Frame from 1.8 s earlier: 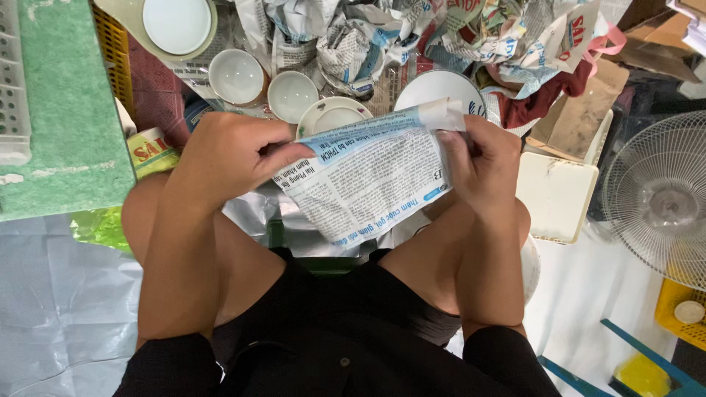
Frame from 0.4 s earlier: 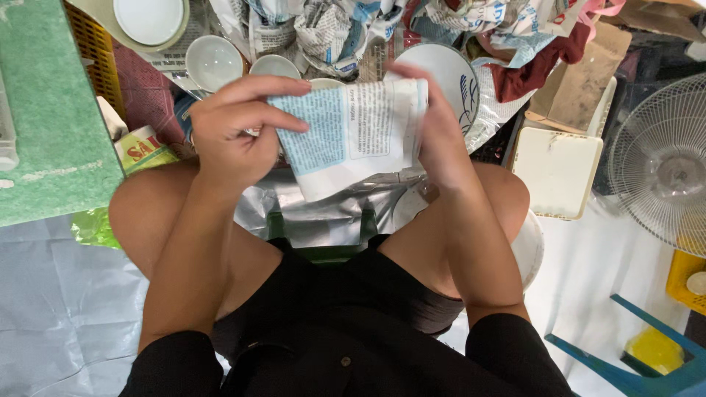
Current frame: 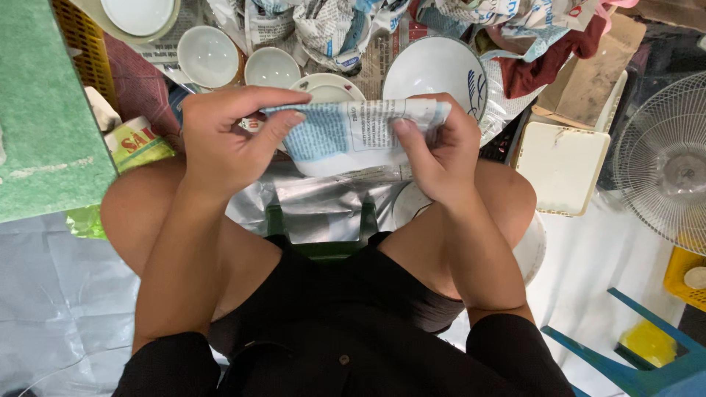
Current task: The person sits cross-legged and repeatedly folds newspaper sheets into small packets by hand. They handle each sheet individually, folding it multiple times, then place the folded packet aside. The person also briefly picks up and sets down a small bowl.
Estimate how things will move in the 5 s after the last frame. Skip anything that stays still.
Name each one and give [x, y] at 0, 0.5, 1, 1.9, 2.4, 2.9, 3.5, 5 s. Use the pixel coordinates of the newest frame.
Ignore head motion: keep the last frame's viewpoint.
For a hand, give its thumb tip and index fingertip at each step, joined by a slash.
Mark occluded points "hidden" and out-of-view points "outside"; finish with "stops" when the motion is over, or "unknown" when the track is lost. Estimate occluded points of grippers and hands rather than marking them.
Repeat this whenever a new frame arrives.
newspaper sheet with light blue panel: [353, 135] [350, 142] [343, 116] [347, 141] [348, 141] [341, 151] [341, 149] hidden
left hand: [301, 112]/[300, 93] [300, 98]/[300, 89] [310, 112]/[307, 95] [295, 125]/[329, 130] [319, 122]/[323, 100] [327, 136]/[324, 120] [321, 140]/[314, 128] outside
right hand: [398, 111]/[403, 100] [387, 116]/[388, 114] [369, 127]/[371, 97] [367, 129]/[361, 103] [370, 129]/[369, 105] [375, 139]/[372, 132] [374, 144]/[373, 140] [299, 253]/[280, 231]

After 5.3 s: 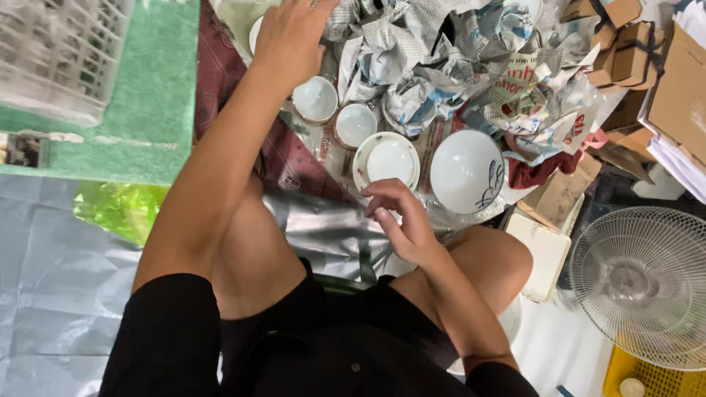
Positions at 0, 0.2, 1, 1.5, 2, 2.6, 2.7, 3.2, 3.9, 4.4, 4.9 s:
newspaper sheet with red Sai Gon masthead: [342, 18] [339, 15] [427, 79] [468, 134] [419, 146] [514, 177] [545, 183] [503, 172] [489, 168] [442, 164] [398, 196]
small white dish with blue rim: hidden hidden hidden [437, 167] [427, 179] [440, 137] [456, 161] hidden hidden [466, 168] [466, 168]
left hand: [320, 52]/[334, 9] [316, 36]/[329, 18] [392, 120]/[398, 117] [438, 213]/[451, 188] [419, 181]/[397, 181] [435, 139]/[417, 149] [455, 154]/[432, 156] [472, 166]/[452, 163] [460, 159]/[443, 154] [411, 147]/[412, 134] [366, 138]/[363, 143]
right hand: [376, 222]/[367, 202] [387, 209]/[381, 189] [445, 231]/[424, 188] [439, 207]/[446, 185] [430, 210]/[427, 189] [545, 208]/[555, 190] [575, 219]/[586, 204] [543, 206]/[564, 188] [523, 199]/[538, 178] [475, 204]/[493, 178] [435, 196]/[443, 181]

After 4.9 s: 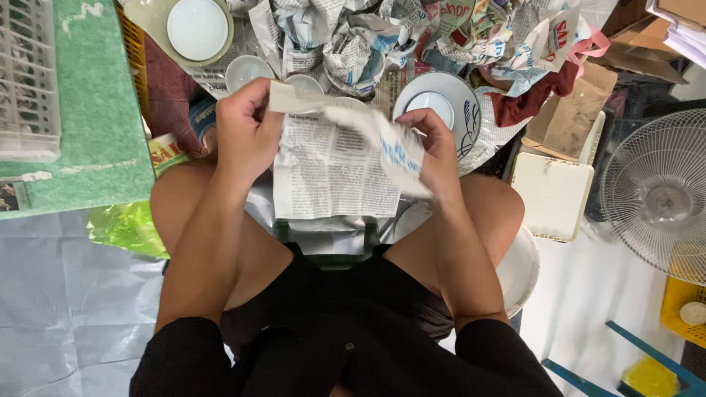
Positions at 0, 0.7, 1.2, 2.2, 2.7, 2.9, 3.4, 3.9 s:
newspaper sheet with red Sai Gon masthead: [340, 149] [379, 100] [398, 100] [363, 143] [365, 139] [350, 131] [354, 130] [366, 157]
left hand: [287, 92]/[289, 99] [316, 109]/[307, 111] [324, 126]/[321, 109] [301, 117]/[306, 106] [273, 96]/[295, 99] [275, 84]/[294, 62] [294, 87]/[288, 52] [362, 143]/[358, 134]
right hand: [392, 141]/[398, 123] [448, 108]/[425, 122] [468, 108]/[446, 114] [441, 113]/[434, 96] [455, 115]/[433, 110] [455, 120]/[426, 109] [422, 138]/[427, 128] [392, 142]/[404, 123]

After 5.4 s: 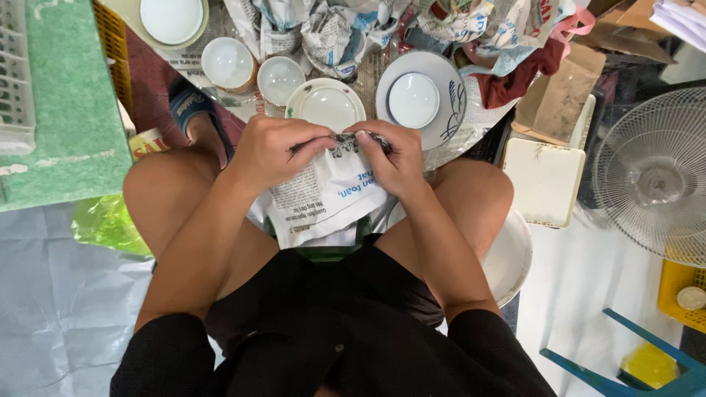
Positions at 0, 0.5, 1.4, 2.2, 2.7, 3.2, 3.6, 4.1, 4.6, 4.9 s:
newspaper sheet with red Sai Gon masthead: [325, 190] [370, 161] [376, 157] [354, 123] [353, 103] [356, 98] [359, 144] [352, 128] [356, 125] [346, 123]
left hand: [333, 146]/[328, 138] [310, 108]/[306, 101] [330, 118]/[318, 114] [337, 129]/[337, 116] [332, 123]/[338, 114] [322, 110]/[300, 121] [299, 126]/[322, 119] [291, 115]/[309, 120] [311, 100]/[319, 88] [319, 106]/[320, 89]
right hand: [367, 134]/[359, 129] [423, 101]/[414, 99] [425, 103]/[417, 94] [386, 134]/[392, 93] [393, 122]/[391, 104] [393, 114]/[391, 102] [384, 129]/[389, 116] [380, 122]/[385, 103] [376, 123]/[381, 113] [377, 126]/[376, 111]

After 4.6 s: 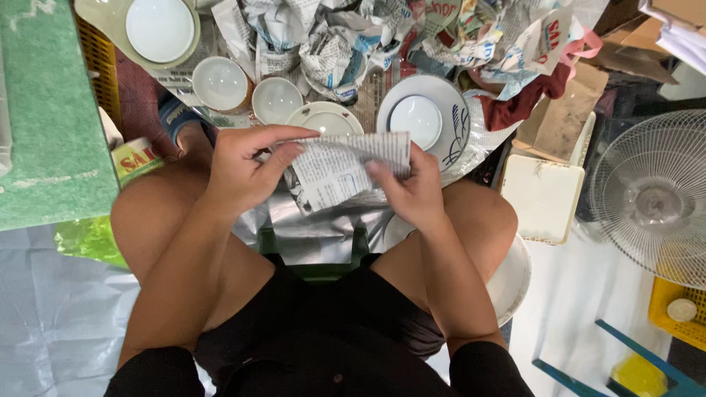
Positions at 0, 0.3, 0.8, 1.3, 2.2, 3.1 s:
left hand: [300, 142]/[308, 129] [308, 149]/[309, 134] [312, 164]/[322, 157] [301, 165]/[324, 169] [305, 155]/[302, 138] [325, 172]/[335, 161]
right hand: [369, 161]/[374, 150] [369, 163]/[369, 148] [368, 165]/[368, 149] [372, 162]/[367, 144] [375, 165]/[373, 154] [364, 161]/[359, 148]

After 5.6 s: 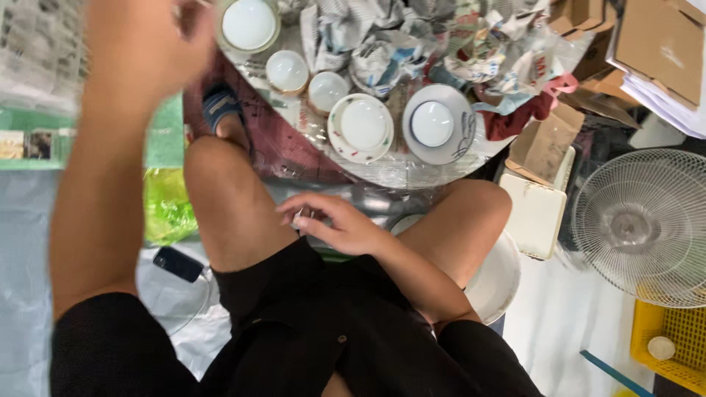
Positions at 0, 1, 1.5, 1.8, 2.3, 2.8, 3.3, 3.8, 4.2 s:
small newspaper-wrapped bundle: [375, 73] [370, 58] [361, 74] [364, 82] [383, 85] [376, 105] [385, 100] [374, 99] [372, 100]
right hand: [303, 224]/[287, 211] [361, 74]/[362, 61] [373, 99]/[364, 83] [378, 114]/[382, 98] [389, 103]/[412, 71] [393, 110]/[400, 94] [384, 113]/[391, 98] [386, 104]/[399, 96] [387, 109]/[400, 99]

